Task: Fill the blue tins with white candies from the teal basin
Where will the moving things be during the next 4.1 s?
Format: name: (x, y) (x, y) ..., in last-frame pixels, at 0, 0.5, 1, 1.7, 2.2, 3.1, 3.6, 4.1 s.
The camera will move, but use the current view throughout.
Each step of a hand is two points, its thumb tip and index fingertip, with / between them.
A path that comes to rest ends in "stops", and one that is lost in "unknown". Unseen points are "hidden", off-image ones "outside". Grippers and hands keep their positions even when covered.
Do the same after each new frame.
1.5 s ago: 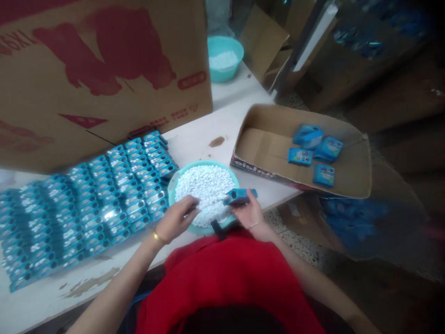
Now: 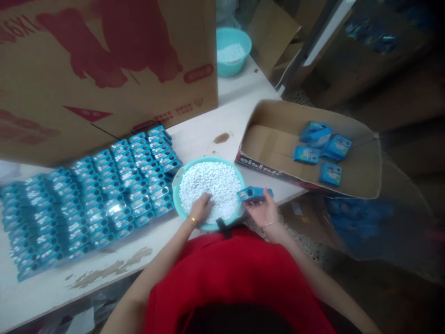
narrow metal scoop: (211, 199) (216, 198) (203, 193) (211, 199) (223, 196) (216, 199) (225, 196) (204, 203)
blue candy tin: (254, 194) (235, 194) (250, 193) (247, 193) (236, 194) (249, 193) (237, 194) (250, 189)
left hand: (213, 202)/(214, 199) (210, 201)/(210, 201) (190, 199)/(192, 200) (204, 206)/(205, 200) (208, 204)/(211, 206) (208, 204)/(209, 199) (211, 203)/(213, 205) (200, 208)/(202, 208)
right hand: (264, 189)/(258, 191) (242, 187)/(236, 189) (251, 187)/(246, 190) (255, 187)/(249, 190) (242, 188)/(237, 190) (257, 188)/(252, 191) (243, 188)/(237, 190) (260, 183)/(253, 187)

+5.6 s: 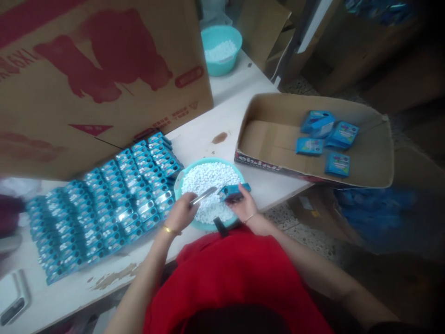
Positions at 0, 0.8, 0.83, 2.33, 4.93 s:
narrow metal scoop: (204, 195) (173, 168) (169, 169) (206, 183) hidden
blue candy tin: (234, 191) (184, 170) (180, 171) hidden hidden
blue candy tin: (321, 124) (321, 124) (321, 124) (321, 124) (299, 133)
left hand: (199, 203)/(198, 202) (176, 181)/(171, 176) (174, 180)/(168, 175) (206, 196)/(200, 192) unknown
right hand: (239, 185)/(236, 188) (227, 186)/(232, 175) (229, 184)/(235, 174) (297, 189)/(300, 200) (300, 125)/(304, 115)

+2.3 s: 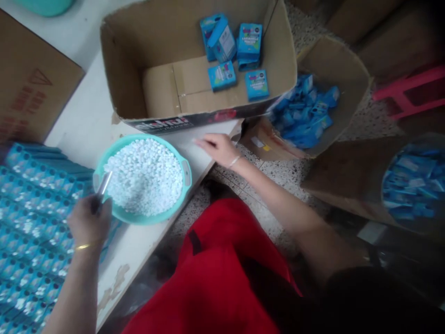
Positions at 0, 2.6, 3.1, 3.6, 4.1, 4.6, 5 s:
narrow metal scoop: (104, 186) hidden (116, 212) (98, 196) (79, 180) (79, 161) (115, 199)
blue candy tin: (223, 41) (203, 69) (167, 81) (167, 123) (153, 118) (150, 163) (180, 138)
teal basin of white candies: (143, 178) (143, 178) (153, 178) (146, 170) (139, 161) (117, 158) (117, 158)
shallow cardboard box: (198, 63) (198, 63) (198, 63) (195, 72) (187, 51) (182, 48) (182, 48)
right hand: (194, 143)/(208, 153) (185, 54)/(183, 36) (123, 102)/(127, 64) (134, 111)/(149, 103) (116, 96)/(118, 101) (109, 161)/(117, 154) (138, 121)/(147, 131)

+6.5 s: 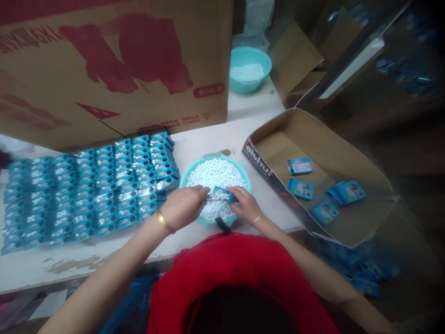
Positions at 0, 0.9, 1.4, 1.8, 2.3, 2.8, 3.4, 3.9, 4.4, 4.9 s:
blue candy tin: (224, 195) (247, 187) (231, 190) (227, 193) (240, 193) (237, 193) (228, 195) (240, 194) (232, 193) (227, 195)
left hand: (205, 200)/(208, 196) (213, 199)/(214, 195) (205, 199)/(207, 196) (207, 198)/(208, 200) (210, 200)/(211, 199) (202, 200)/(204, 195) (204, 200)/(206, 203) (214, 202)/(215, 199) (204, 201)/(207, 197) (210, 199)/(213, 205)
right hand: (234, 202)/(225, 191) (248, 193)/(248, 183) (238, 198)/(230, 185) (233, 201)/(227, 188) (238, 197)/(241, 194) (238, 201)/(237, 189) (236, 203)/(228, 190) (239, 199)/(241, 191) (237, 201)/(233, 189) (234, 203)/(228, 190)

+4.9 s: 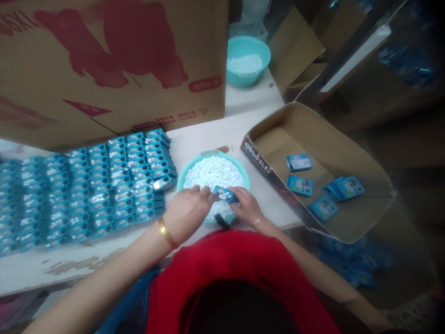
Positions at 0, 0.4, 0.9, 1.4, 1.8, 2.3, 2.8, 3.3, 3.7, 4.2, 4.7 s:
narrow metal scoop: (217, 195) (199, 195) (213, 196) (217, 195) (222, 190) (160, 177) (164, 181) (196, 207) (213, 197) (216, 196) (216, 191)
blue candy tin: (225, 195) (234, 192) (241, 193) (226, 196) (223, 198) (166, 181) (161, 185) (163, 188) stops
blue candy tin: (300, 186) (300, 186) (300, 186) (300, 186) (300, 186) (300, 186) (288, 186) (267, 188) (258, 225) (258, 210) (239, 191)
left hand: (208, 200)/(211, 206) (196, 199)/(196, 200) (203, 200)/(205, 195) (205, 200)/(205, 202) (213, 207)/(214, 186) (159, 191)/(154, 184) (164, 191)/(160, 187) (193, 210)/(194, 210) (214, 200)/(214, 198) (213, 199)/(212, 195) (206, 198)/(208, 193)
right hand: (233, 202)/(226, 189) (234, 200)/(235, 189) (242, 200)/(243, 190) (232, 202)/(226, 190) (223, 207)/(223, 195) (298, 185)/(303, 174) unknown

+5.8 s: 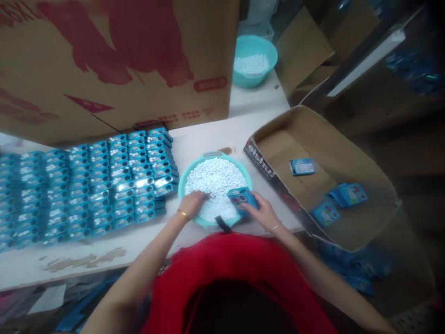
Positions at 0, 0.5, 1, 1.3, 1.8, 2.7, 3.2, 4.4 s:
narrow metal scoop: (208, 196) (216, 197) (222, 197) (209, 188) (218, 196) (215, 190) (216, 196) (202, 194)
blue candy tin: (243, 199) (246, 199) (233, 199) (238, 196) (249, 193) (239, 196) (252, 193) (241, 199)
left hand: (203, 200)/(205, 198) (207, 199)/(208, 194) (210, 201)/(210, 203) (197, 197)/(198, 196) (217, 199)/(217, 194) (200, 197)/(201, 197) (215, 198)/(216, 195) (196, 198)/(197, 197)
right hand: (244, 205)/(244, 196) (247, 208)/(248, 196) (238, 207)/(235, 195) (242, 204)/(240, 193) (251, 200)/(255, 191) (243, 204)/(240, 192) (254, 202)/(257, 191) (241, 204)/(242, 195)

